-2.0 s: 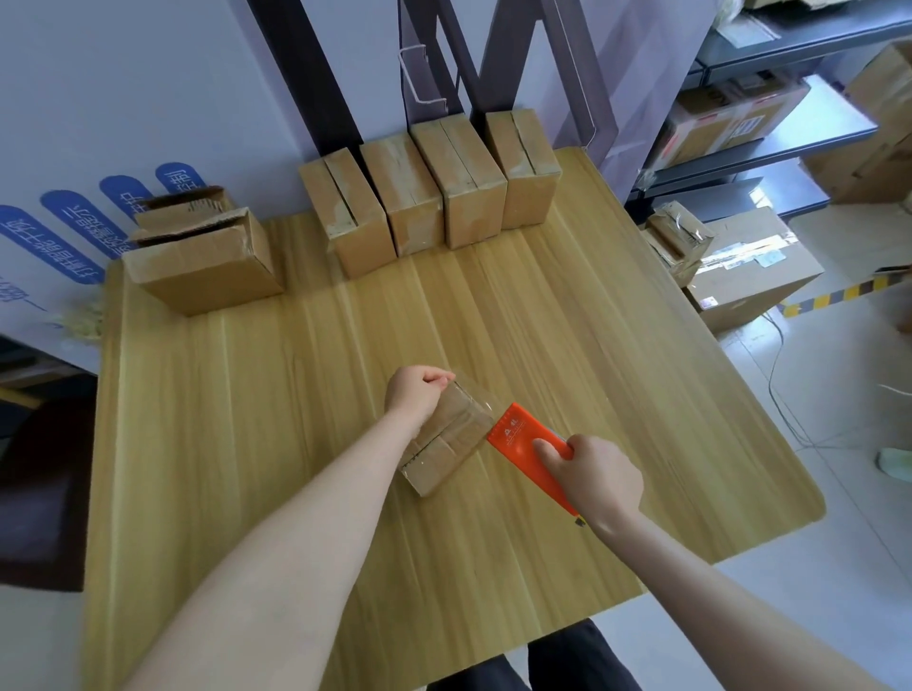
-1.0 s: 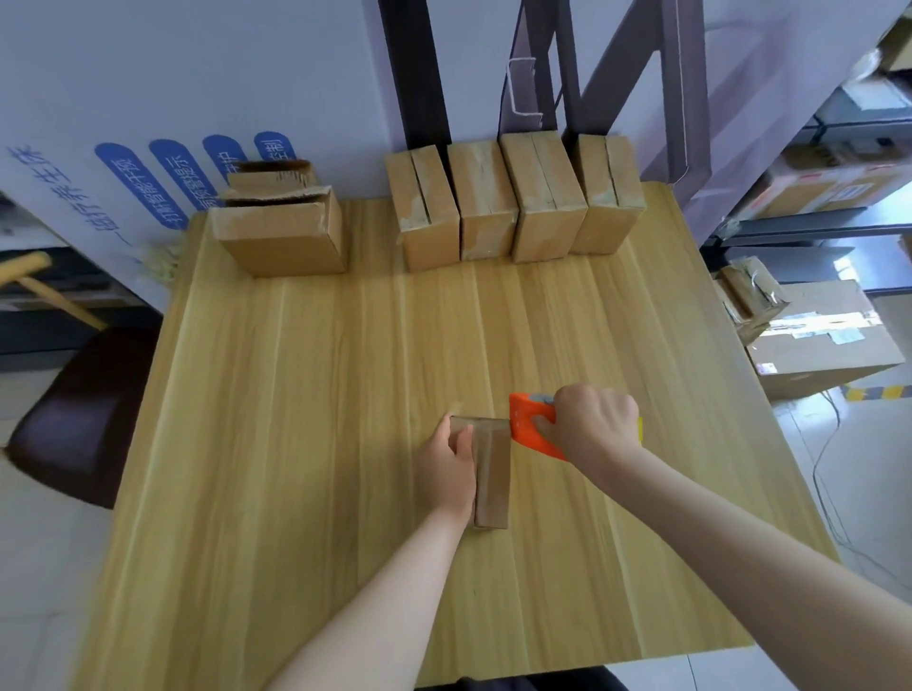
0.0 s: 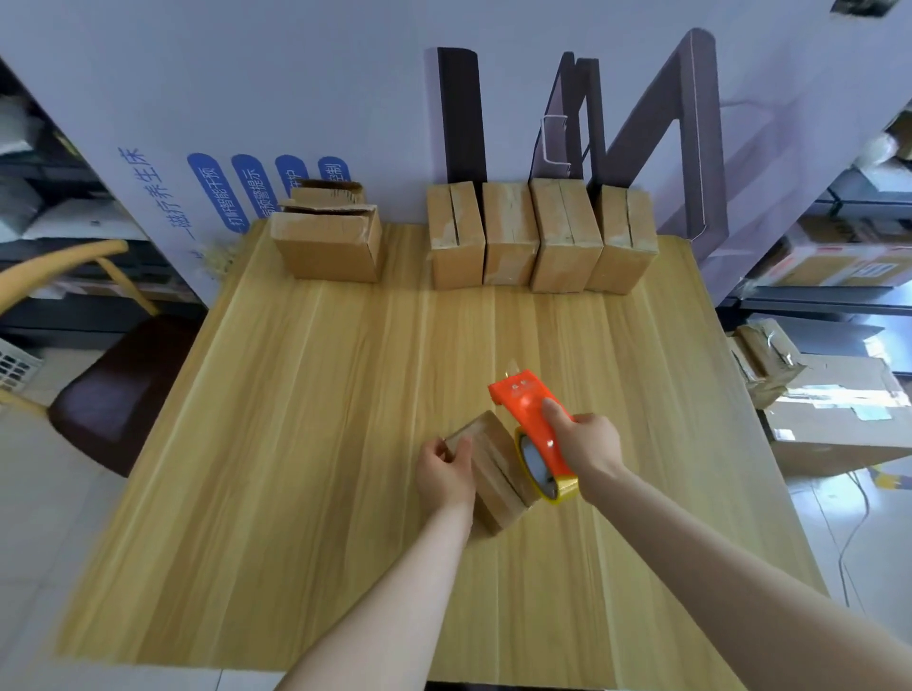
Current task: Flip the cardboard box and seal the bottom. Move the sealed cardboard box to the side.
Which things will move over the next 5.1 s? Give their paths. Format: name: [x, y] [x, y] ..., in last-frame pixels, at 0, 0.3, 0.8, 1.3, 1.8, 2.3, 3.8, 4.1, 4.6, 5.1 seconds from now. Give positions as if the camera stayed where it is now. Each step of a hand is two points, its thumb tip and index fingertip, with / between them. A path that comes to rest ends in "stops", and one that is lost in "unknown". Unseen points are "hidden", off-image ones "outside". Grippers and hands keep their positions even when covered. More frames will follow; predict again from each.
orange tape dispenser: [539, 430] [537, 429] [537, 428] [535, 428] [536, 428] [525, 423] [509, 386] [498, 379] [540, 399] [592, 490]
small cardboard box: [493, 469] [496, 473] [498, 473] [500, 472] [493, 472] [494, 473] [454, 478] stops
left hand: [465, 435]/[450, 440] [462, 443]/[463, 414] [474, 444]/[481, 405] [476, 444]/[463, 407] [452, 441]/[425, 450] [453, 444]/[443, 433] [449, 309]/[452, 324] [450, 318]/[447, 313] [414, 322]/[423, 308] [456, 396]/[457, 382]
right hand: [551, 397]/[557, 439] [551, 394]/[556, 435] [549, 392]/[553, 433] [549, 395]/[553, 437] [548, 394]/[556, 434] [538, 388]/[547, 430] [524, 373]/[537, 408] [515, 364]/[525, 398] [554, 382]/[576, 421] [598, 467]/[622, 502]

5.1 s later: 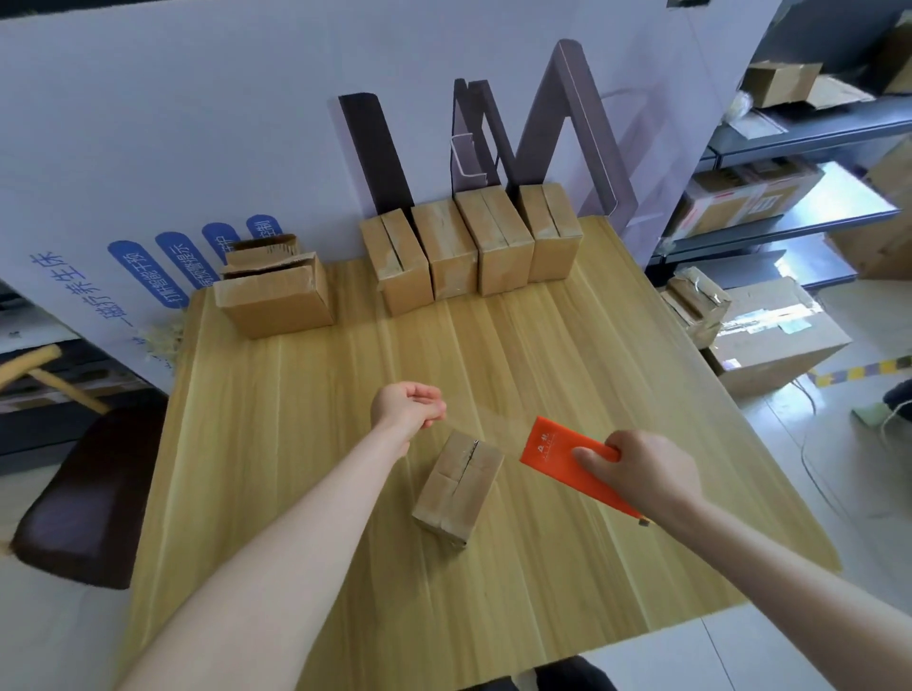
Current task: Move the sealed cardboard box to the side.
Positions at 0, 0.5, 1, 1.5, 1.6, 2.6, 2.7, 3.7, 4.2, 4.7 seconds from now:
orange tape dispenser: [581, 464] [557, 469] [538, 458] [519, 441] [517, 441] [505, 441] [499, 444] [508, 442] [509, 440] [531, 417]
small cardboard box: [457, 489] [457, 489] [465, 489] [464, 495] [464, 494] [484, 472] [479, 474] [483, 474] [483, 473] [482, 462]
left hand: [441, 414]/[438, 401] [444, 436]/[444, 427] [417, 443]/[399, 433] [439, 456]/[424, 445] [439, 455]/[426, 441] [463, 459]/[450, 475] [459, 462]/[420, 453] [453, 462]/[465, 425] [451, 462]/[420, 439] [422, 449]/[430, 451]
right hand: [581, 443]/[609, 467] [555, 450]/[584, 470] [538, 441]/[566, 458] [510, 427]/[529, 436] [512, 422]/[524, 431] [516, 413]/[522, 453] [508, 414]/[513, 454] [519, 409]/[522, 448] [521, 407]/[525, 444] [543, 388]/[545, 423]

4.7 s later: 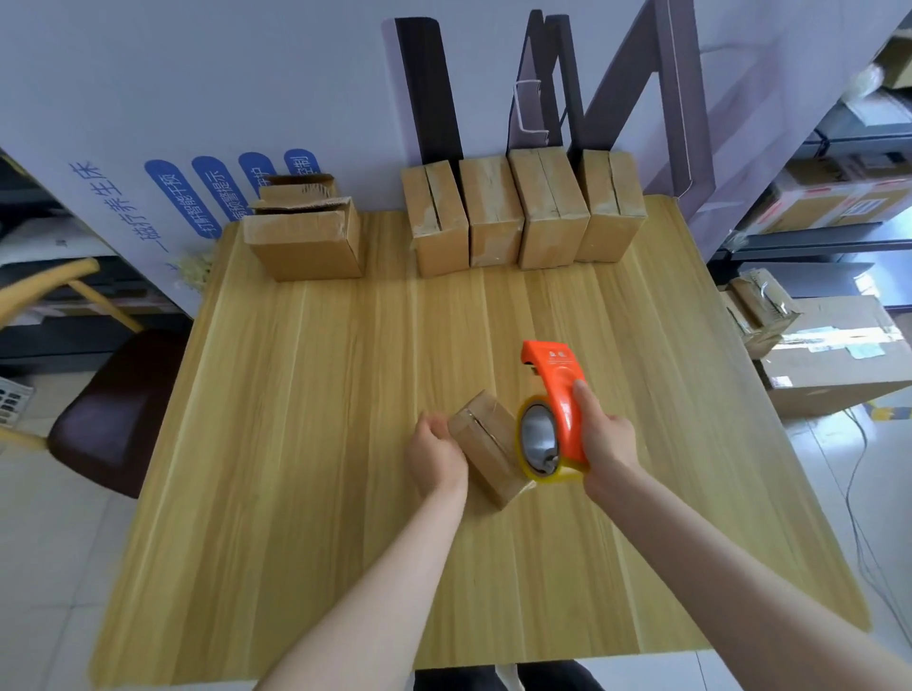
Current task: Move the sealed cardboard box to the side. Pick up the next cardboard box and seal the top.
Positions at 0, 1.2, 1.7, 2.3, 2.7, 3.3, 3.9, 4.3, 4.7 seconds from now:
orange tape dispenser: [554, 410] [517, 328] [505, 337] [509, 335] [498, 332] [465, 316] [447, 322] [481, 323] [612, 351]
small cardboard box: [493, 447] [391, 253] [392, 220] stops
medium cardboard box with torn flap: [304, 241] [304, 241] [304, 241] [304, 241] [304, 241] [305, 235] [312, 251] [342, 323] [519, 429]
left hand: [431, 423]/[439, 426] [384, 265]/[373, 271] [382, 222]/[366, 208] [424, 231]/[421, 224] [432, 229]/[424, 219] [315, 198]/[305, 172] [331, 272]/[310, 209] [371, 347]/[337, 278] [537, 477]/[527, 381]
right hand: [572, 381]/[569, 420] [526, 300]/[523, 338] [516, 312]/[511, 347] [520, 310]/[512, 346] [508, 308]/[500, 341] [475, 291]/[470, 323] [458, 296]/[453, 328] [492, 298]/[491, 330] [623, 317]/[627, 353]

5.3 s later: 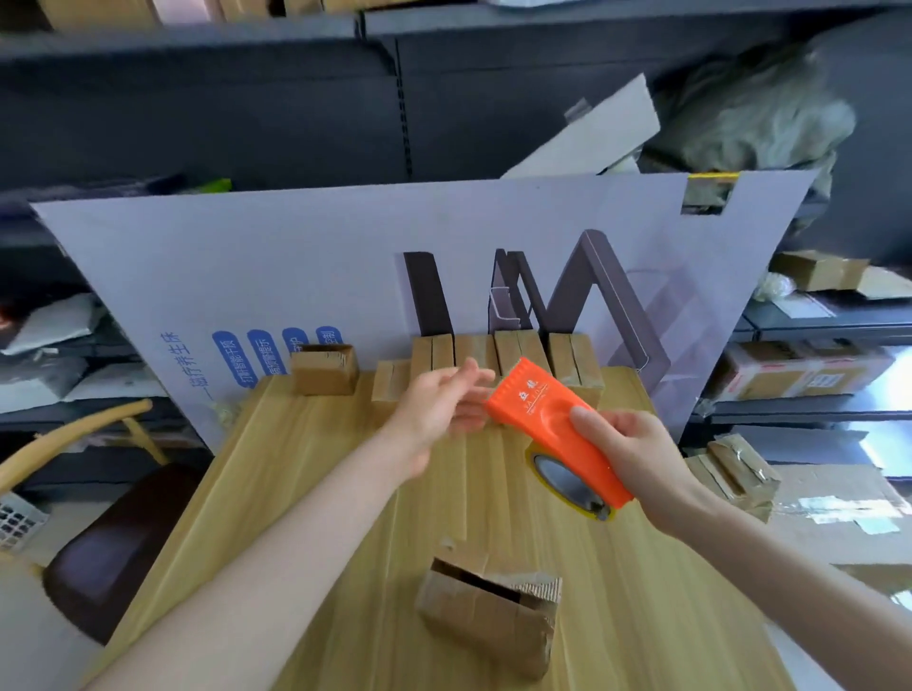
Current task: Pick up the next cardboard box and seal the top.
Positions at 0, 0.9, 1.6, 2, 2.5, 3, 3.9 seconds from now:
orange tape dispenser: [560, 435] [510, 403] [495, 421] [492, 436] [569, 551] [572, 603] [552, 605]
left hand: [478, 364]/[496, 382] [454, 360]/[447, 354] [448, 373]/[443, 369] [407, 390]/[428, 376] [379, 459]/[380, 454] [401, 530]/[399, 531] [420, 553]/[395, 547]
right hand: [570, 408]/[583, 454] [516, 389]/[530, 419] [499, 388]/[526, 439] [487, 406]/[522, 442] [558, 516]/[593, 553] [553, 567]/[594, 594] [543, 577]/[581, 602]

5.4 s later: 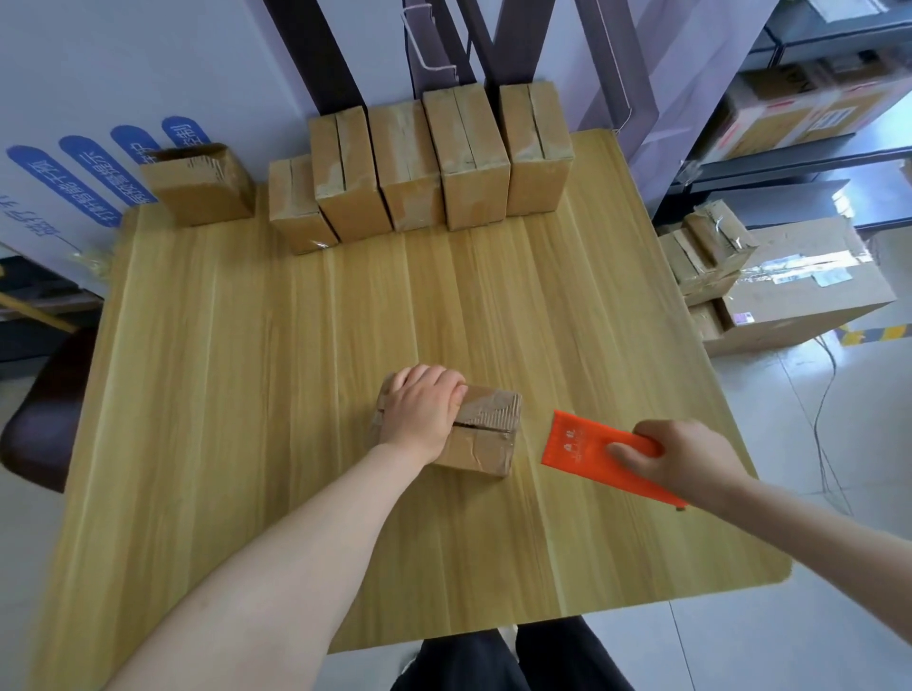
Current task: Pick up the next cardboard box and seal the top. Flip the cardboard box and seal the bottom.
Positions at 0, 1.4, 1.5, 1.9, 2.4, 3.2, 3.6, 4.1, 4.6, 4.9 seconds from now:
orange tape dispenser: [613, 459] [587, 198] [587, 121] hidden hidden hidden outside [553, 410] [546, 471] [541, 466]
medium cardboard box with torn flap: [449, 425] [332, 520] stops
left hand: [457, 380]/[458, 388] [403, 147]/[438, 163] outside/[447, 23] unknown
right hand: [607, 438]/[646, 460] [600, 158]/[638, 232] [615, 78]/[655, 173] unknown

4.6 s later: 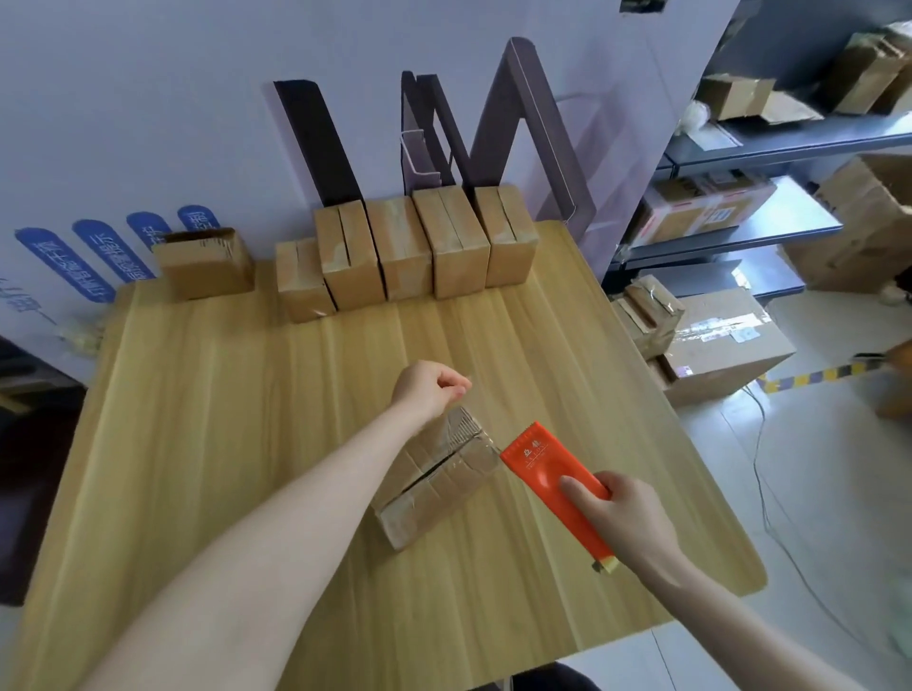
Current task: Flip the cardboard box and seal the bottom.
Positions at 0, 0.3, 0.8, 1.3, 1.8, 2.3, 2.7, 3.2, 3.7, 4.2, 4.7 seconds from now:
orange tape dispenser: [559, 490] [551, 490] [508, 477] [486, 476] [498, 482] [499, 469] [499, 407] [474, 415] stops
medium cardboard box with torn flap: [435, 479] [435, 479] [402, 470] [355, 461] [362, 467] [366, 491] [410, 507] [398, 519] [416, 478] [414, 481] [392, 509]
left hand: [461, 390]/[468, 386] [459, 399]/[464, 394] [406, 404]/[387, 393] [405, 416]/[389, 393] [408, 416]/[391, 394] [410, 415]/[386, 398] [390, 437]/[372, 466] [411, 442]/[418, 418] [414, 435]/[412, 402] [401, 432]/[394, 386] [397, 461]/[364, 465]
right hand: [564, 476]/[580, 509] [553, 470]/[572, 502] [508, 462]/[535, 485] [488, 465]/[514, 489] [497, 466]/[527, 484] [482, 436]/[508, 451] [503, 384]/[524, 419] [476, 386]/[483, 424] stops

